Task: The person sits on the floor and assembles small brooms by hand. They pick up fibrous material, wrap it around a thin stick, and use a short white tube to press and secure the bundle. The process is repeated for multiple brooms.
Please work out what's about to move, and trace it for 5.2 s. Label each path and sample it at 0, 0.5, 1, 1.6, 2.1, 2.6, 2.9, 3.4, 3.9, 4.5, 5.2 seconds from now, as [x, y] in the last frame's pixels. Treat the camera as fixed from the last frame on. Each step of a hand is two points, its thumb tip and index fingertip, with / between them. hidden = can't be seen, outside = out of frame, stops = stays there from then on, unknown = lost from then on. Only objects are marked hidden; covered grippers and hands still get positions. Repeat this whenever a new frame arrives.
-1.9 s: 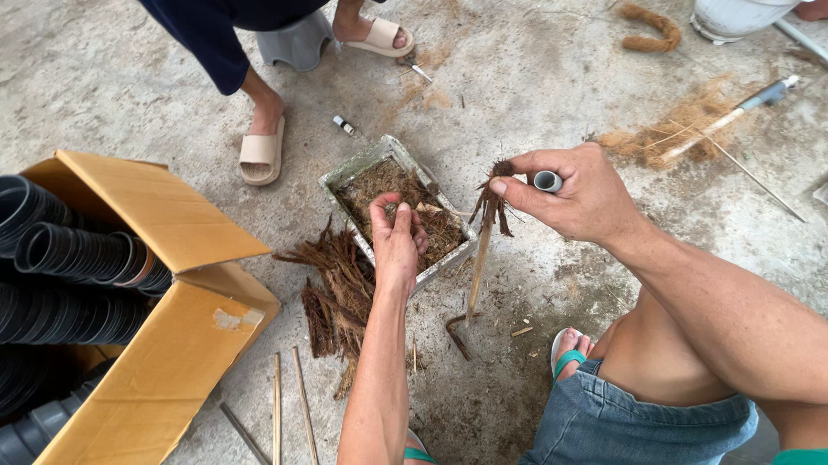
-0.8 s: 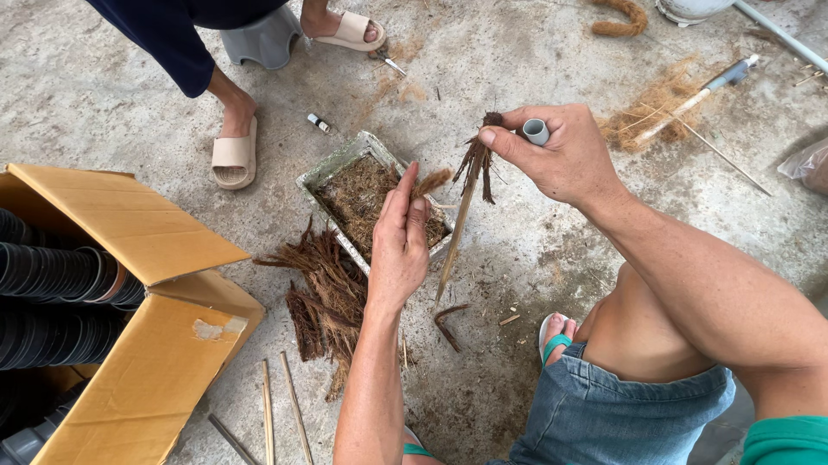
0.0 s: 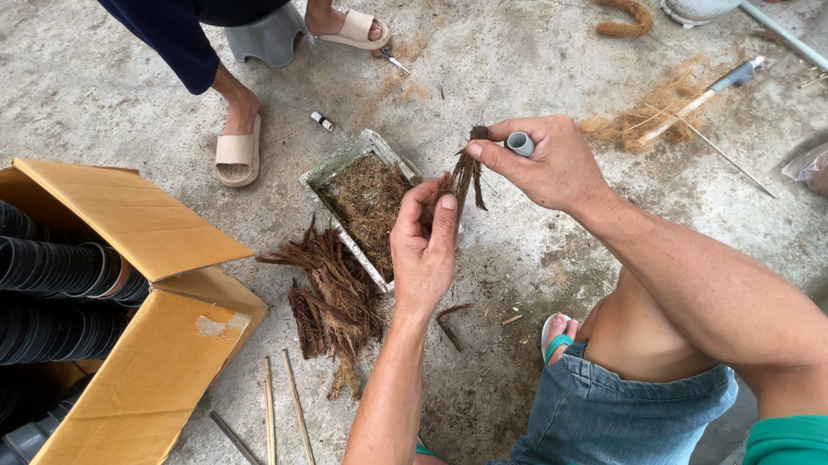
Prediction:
wooden stick wrapped with dark fiber: [466, 178] [463, 177] [457, 181] [456, 197] [452, 203] [455, 197] [454, 196] [448, 195] [446, 206] [446, 200] [438, 203]
short gray-white plastic tube: [519, 143] [512, 150] [506, 158] [505, 161] [511, 169] [512, 165] [504, 168] [505, 162] [511, 171] [511, 174] [504, 179]
left hand: [451, 199]/[447, 184] [473, 201]/[463, 194] [461, 199]/[451, 198] [461, 196]/[460, 179] [450, 203]/[450, 194] [456, 204]/[458, 188] [447, 201]/[451, 185] [458, 198]/[448, 183] [436, 204]/[431, 196] [461, 203]/[447, 184] [435, 197]/[431, 192]
right hand: [473, 153]/[480, 151] [468, 161]/[474, 155] [461, 168]/[468, 166] [461, 172]/[464, 169] [475, 204]/[462, 176] [466, 196]/[463, 174] [461, 192]/[463, 175] [459, 187]/[458, 173] [464, 191]/[456, 175] [458, 185]/[466, 184] [465, 182]/[455, 171]

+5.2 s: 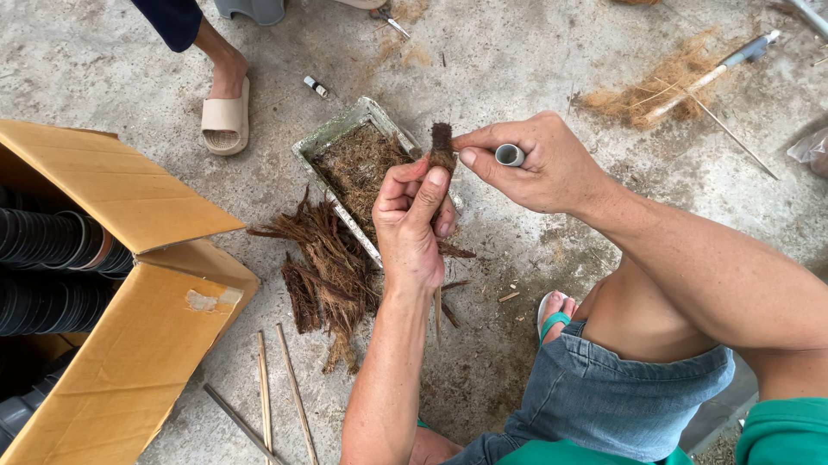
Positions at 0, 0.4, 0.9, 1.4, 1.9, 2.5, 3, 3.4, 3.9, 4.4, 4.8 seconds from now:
wooden stick wrapped with dark fiber: [439, 181] [432, 186] [445, 185] [412, 187] [393, 199] [416, 236] [431, 237] [411, 192] [386, 205] [409, 241] [431, 244]
short gray-white plastic tube: [508, 156] [498, 158] [515, 156] [488, 184] [485, 244] [519, 192] [537, 125] [504, 178] [473, 270] [497, 247] [523, 131]
left hand: [436, 174]/[431, 169] [421, 177]/[420, 174] [445, 179]/[444, 180] [407, 171]/[405, 180] [412, 175]/[417, 181] [462, 212]/[474, 215] [487, 218]/[491, 215] [429, 182]/[426, 180] [403, 180]/[403, 183] [456, 198]/[456, 208] [491, 230]/[494, 220]
right hand: [468, 159]/[457, 148] [457, 175]/[451, 153] [468, 175]/[471, 163] [457, 205]/[487, 194] [473, 238]/[484, 236] [490, 185]/[513, 184] [499, 165]/[540, 157] [468, 197]/[498, 212] [467, 266]/[482, 257] [465, 208]/[486, 210] [496, 154]/[523, 155]

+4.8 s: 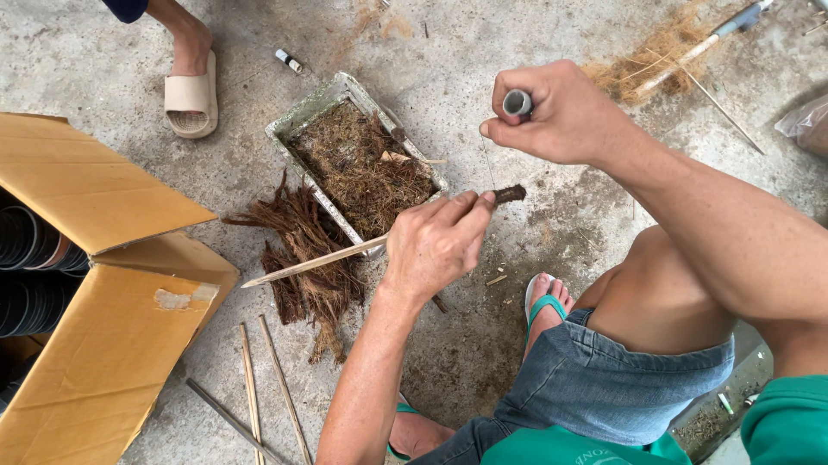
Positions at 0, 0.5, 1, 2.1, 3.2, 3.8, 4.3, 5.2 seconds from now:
wooden stick wrapped with dark fiber: [420, 227] [399, 172] [364, 176] [410, 228] [386, 164] [397, 210] [409, 227] [360, 179]
short gray-white plastic tube: [517, 105] [508, 117] [482, 199] [510, 195] [466, 214] [498, 212] [513, 148] [460, 237]
left hand: [483, 212]/[487, 202] [419, 166]/[402, 146] [368, 159]/[363, 159] [460, 195]/[468, 186] [391, 156]/[385, 153] [439, 179]/[443, 190] [466, 216]/[466, 211] [374, 161]/[368, 164]
right hand: [488, 130]/[517, 131] [476, 153]/[503, 164] [455, 206]/[490, 198] [474, 164]/[511, 168] [449, 213]/[465, 211] [475, 184]/[496, 184] [480, 173]/[502, 168] [437, 241]/[474, 232]

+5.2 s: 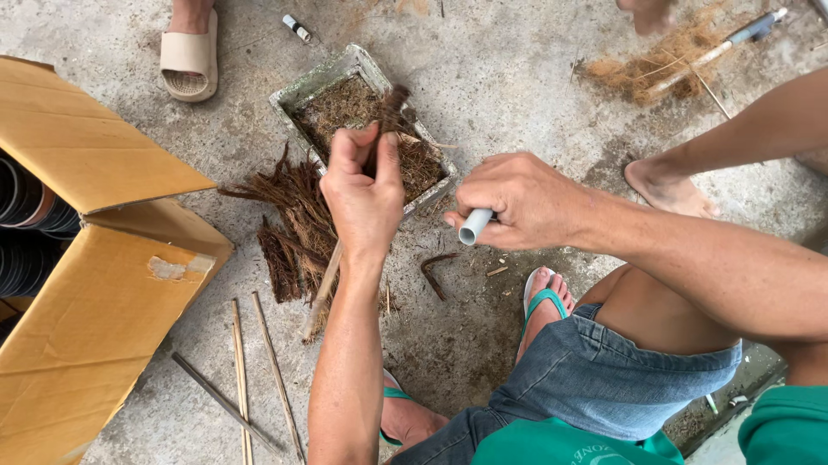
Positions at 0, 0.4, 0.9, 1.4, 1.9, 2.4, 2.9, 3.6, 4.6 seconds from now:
wooden stick wrapped with dark fiber: [371, 158] [392, 184] [446, 206] [402, 154] [403, 168] [468, 157] [468, 165] [465, 162] [470, 158]
short gray-white plastic tube: [475, 225] [495, 245] [530, 92] [478, 201] [498, 91] [555, 85] [540, 118] stops
left hand: [388, 140]/[382, 142] [425, 150]/[426, 161] [496, 195]/[498, 190] [413, 144]/[407, 152] [431, 144]/[423, 151] [488, 182]/[461, 118] [490, 181]/[483, 164] [490, 169]/[485, 153] [472, 166]/[466, 159]
right hand: [451, 227]/[490, 221] [480, 208]/[496, 203] [496, 117]/[525, 120] [447, 177]/[480, 182] [439, 117]/[429, 111] [484, 124]/[474, 124] [479, 157]/[471, 144] [481, 148]/[472, 137] [481, 145]/[473, 133]

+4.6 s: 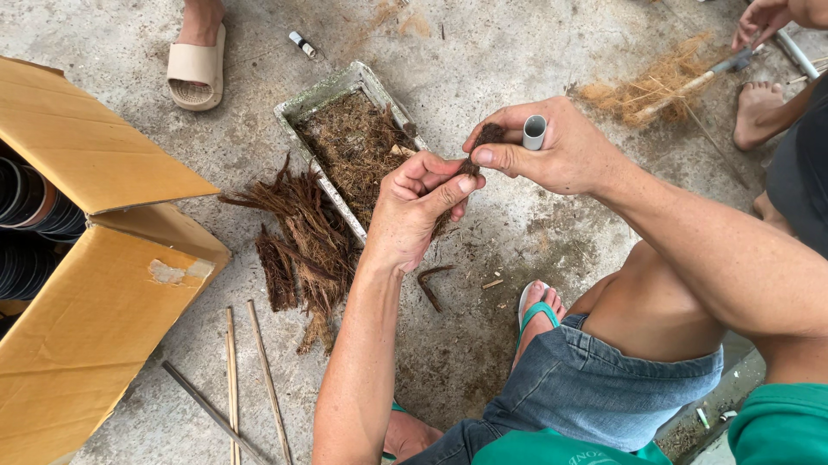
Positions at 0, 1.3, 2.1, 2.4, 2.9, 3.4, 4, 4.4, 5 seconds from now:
wooden stick wrapped with dark fiber: [466, 172] [457, 164] [391, 168] [389, 182] [406, 207] [428, 182] [366, 170] [368, 196] [440, 208]
short gray-white plastic tube: [534, 132] [539, 133] [487, 237] [488, 246] [515, 169] [525, 106] [482, 246] [485, 277] [536, 91]
left hand: [468, 180]/[462, 173] [454, 167]/[454, 161] [415, 142]/[412, 142] [418, 158]/[422, 155] [462, 200]/[471, 201] [453, 171]/[457, 164] [386, 144]/[378, 145] [409, 165]/[421, 170] [497, 209]/[498, 197]
right hand: [477, 160]/[469, 149] [484, 167]/[472, 105] [457, 216]/[500, 215] [481, 219]/[491, 214] [484, 162]/[510, 157] [492, 136]/[506, 151] [455, 237]/[495, 232] [483, 245]/[495, 241] [496, 115]/[535, 115]

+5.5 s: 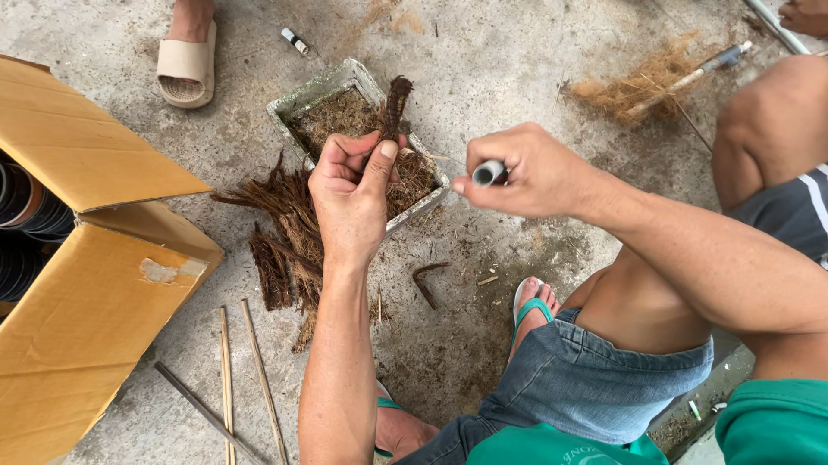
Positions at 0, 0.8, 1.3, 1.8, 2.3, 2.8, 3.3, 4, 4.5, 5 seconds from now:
wooden stick wrapped with dark fiber: [387, 145] [423, 201] [420, 141] [430, 147] [502, 102] [569, 109] [536, 113] [495, 128] [492, 133] [486, 143]
short gray-white plastic tube: [489, 174] [516, 120] [491, 173] [515, 111] hidden hidden hidden [555, 122] [556, 126] [553, 137]
left hand: [389, 146]/[383, 145] [471, 202]/[474, 195] [425, 141]/[418, 144] [444, 137]/[435, 135] [445, 140]/[405, 107] [309, 218]/[272, 237] [276, 250]/[279, 253] [292, 239]/[288, 235] [283, 214]/[278, 216] [265, 198]/[259, 190]
right hand: [460, 188]/[489, 192] [483, 145]/[508, 140] [456, 175]/[483, 169] [453, 134]/[450, 115] [505, 91]/[510, 81] [574, 84]/[583, 77] [536, 100]/[545, 92] [491, 132]/[492, 115] [493, 134]/[490, 117] [492, 148]/[488, 127]

